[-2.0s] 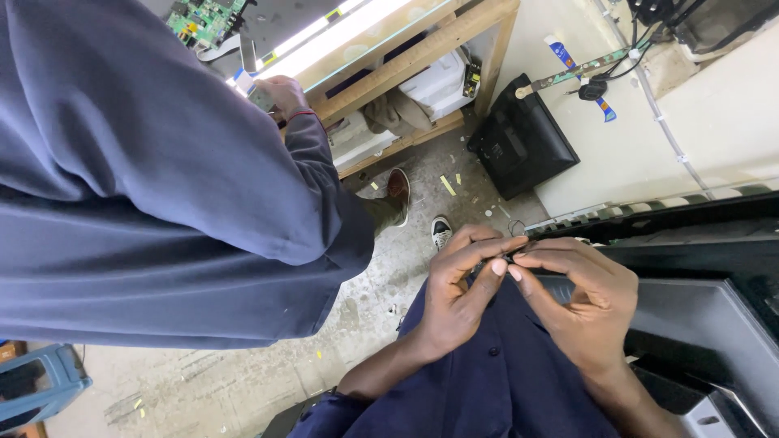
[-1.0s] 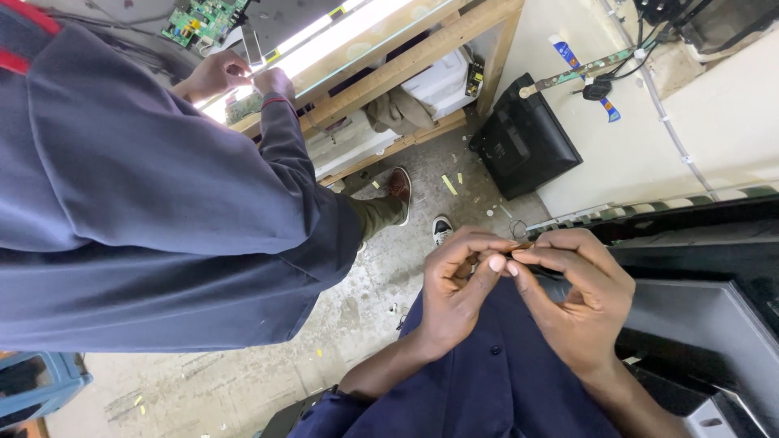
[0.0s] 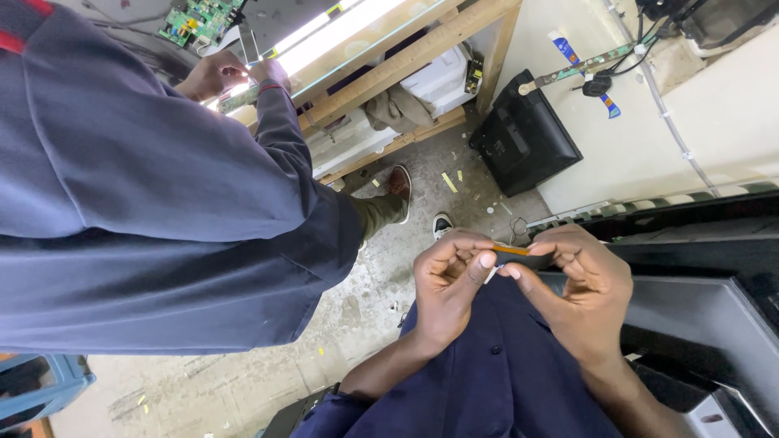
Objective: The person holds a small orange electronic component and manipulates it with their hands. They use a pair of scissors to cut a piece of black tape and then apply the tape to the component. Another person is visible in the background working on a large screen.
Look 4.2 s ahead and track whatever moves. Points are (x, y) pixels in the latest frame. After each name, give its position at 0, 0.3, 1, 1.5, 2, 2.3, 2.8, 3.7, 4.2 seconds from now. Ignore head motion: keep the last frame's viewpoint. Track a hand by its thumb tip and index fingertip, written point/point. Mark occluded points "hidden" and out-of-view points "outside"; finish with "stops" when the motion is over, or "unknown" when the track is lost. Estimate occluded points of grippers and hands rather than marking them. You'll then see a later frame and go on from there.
right hand: (509, 268)/(532, 255) (509, 269)/(530, 258) (510, 273)/(526, 270) (514, 268)/(526, 267) (515, 267)/(526, 267) (513, 262)/(526, 261) (513, 262)/(526, 259) (537, 262)/(535, 232) (514, 255)/(523, 255)

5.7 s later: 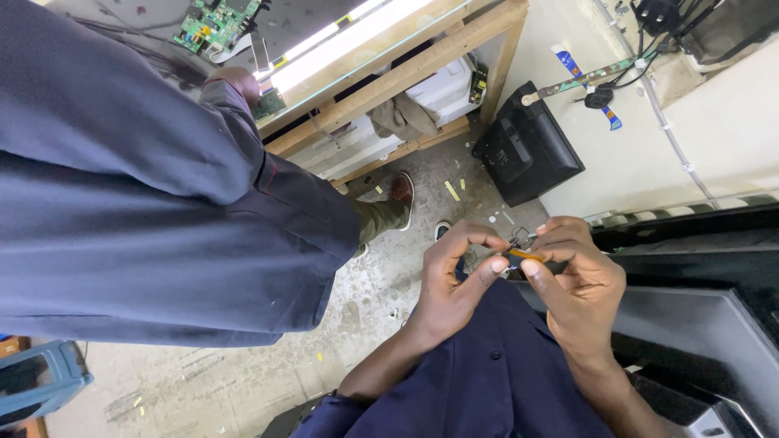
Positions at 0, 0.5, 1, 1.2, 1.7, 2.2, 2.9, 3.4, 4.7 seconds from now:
left hand: (506, 256)/(504, 246) (506, 250)/(501, 256) (508, 245)/(499, 239) (517, 253)/(513, 235) (523, 272)/(515, 250) (509, 264)/(514, 257) (506, 265)/(505, 259) (510, 272)/(512, 257) (506, 272)/(504, 266)
right hand: (520, 259)/(531, 265) (516, 266)/(530, 265) (522, 275)/(530, 274) (522, 274)/(531, 270) (528, 276)/(526, 266) (522, 280)/(521, 266) (532, 267)/(536, 269) (530, 266)/(535, 269) (525, 264)/(533, 270)

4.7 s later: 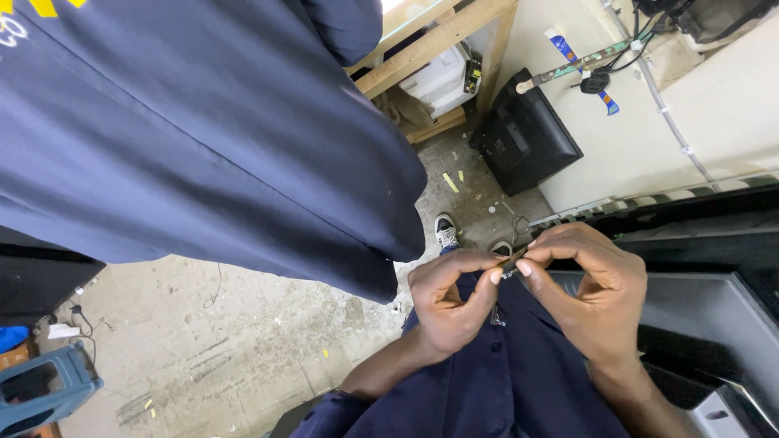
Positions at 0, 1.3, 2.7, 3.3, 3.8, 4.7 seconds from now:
small black component with orange strip and cable: (511, 262) (509, 262) (513, 253) (520, 251) (538, 210) (446, 153)
left hand: (500, 266)/(498, 260) (495, 265)/(492, 259) (504, 257)/(495, 256) (519, 249)/(511, 258) (534, 204)/(524, 218) (449, 139)/(440, 154)
right hand: (519, 257)/(528, 263) (536, 261)/(529, 272) (524, 269)/(535, 259) (529, 242)/(537, 252) (549, 203)/(551, 211) outside

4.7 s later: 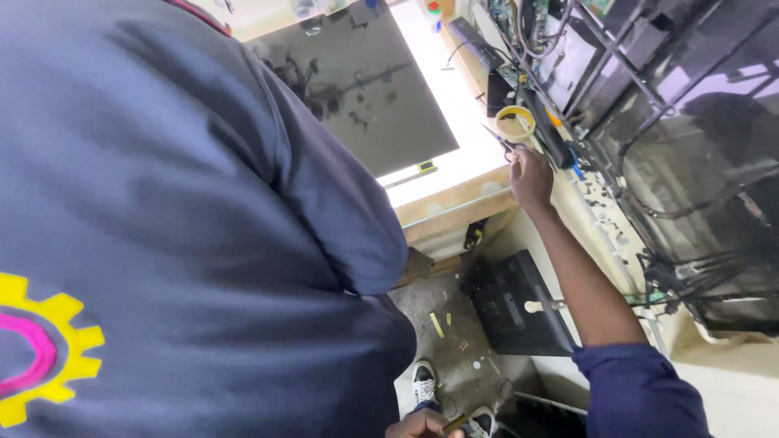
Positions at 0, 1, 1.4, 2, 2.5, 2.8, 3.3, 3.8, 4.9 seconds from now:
small black component with orange strip and cable: (455, 425) outside outside outside outside outside outside outside outside
scissors with grey and blue handles: (508, 147) (563, 399) outside outside outside outside outside outside outside
left hand: (460, 406)/(448, 422) outside outside outside outside outside outside outside outside
right hand: (514, 157)/(512, 152) outside/(532, 387) outside outside outside outside outside outside outside

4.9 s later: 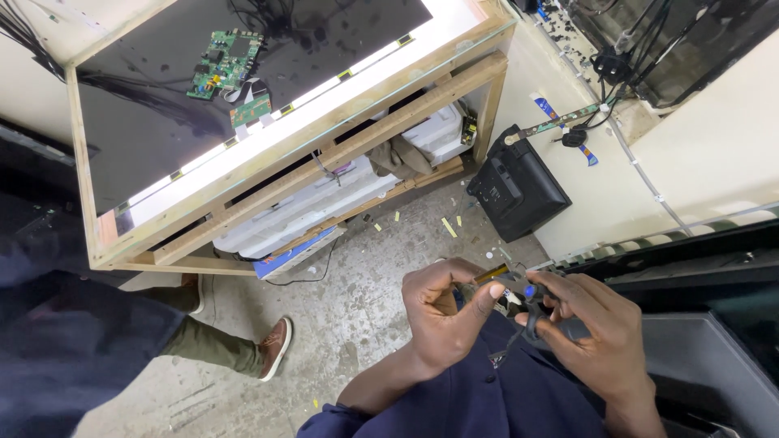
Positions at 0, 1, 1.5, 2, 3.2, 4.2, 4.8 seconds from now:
small black component with orange strip and cable: (492, 276) (494, 277) (494, 277) (497, 281) (493, 283) (481, 248) (418, 192)
scissors with grey and blue handles: (528, 294) (529, 300) (528, 299) (528, 294) (528, 292) (549, 235) (483, 68)
left hand: (499, 281)/(487, 291) (498, 282)/(486, 291) (498, 281)/(487, 288) (501, 287)/(493, 292) (503, 286)/(492, 293) (485, 248)/(482, 257) (417, 186)/(423, 196)
right hand: (533, 310)/(531, 274) (521, 326)/(529, 274) (521, 324)/(528, 273) (529, 315)/(529, 269) (533, 310)/(537, 278) (535, 256)/(539, 230) (477, 75)/(483, 73)

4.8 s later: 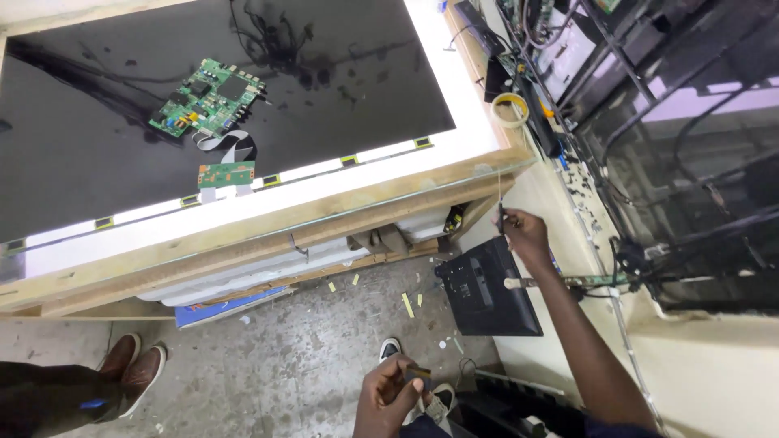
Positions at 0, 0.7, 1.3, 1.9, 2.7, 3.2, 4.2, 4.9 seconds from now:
small black component with orange strip and cable: (419, 375) (372, 341) (407, 342) outside outside outside outside outside
scissors with grey and blue handles: (502, 212) (517, 104) (513, 120) stops
left hand: (420, 369)/(423, 378) (377, 333)/(373, 342) (412, 349)/(412, 349) outside outside outside outside outside
right hand: (494, 217)/(498, 211) (514, 115)/(521, 114) (431, 364)/(423, 338) outside outside outside outside outside

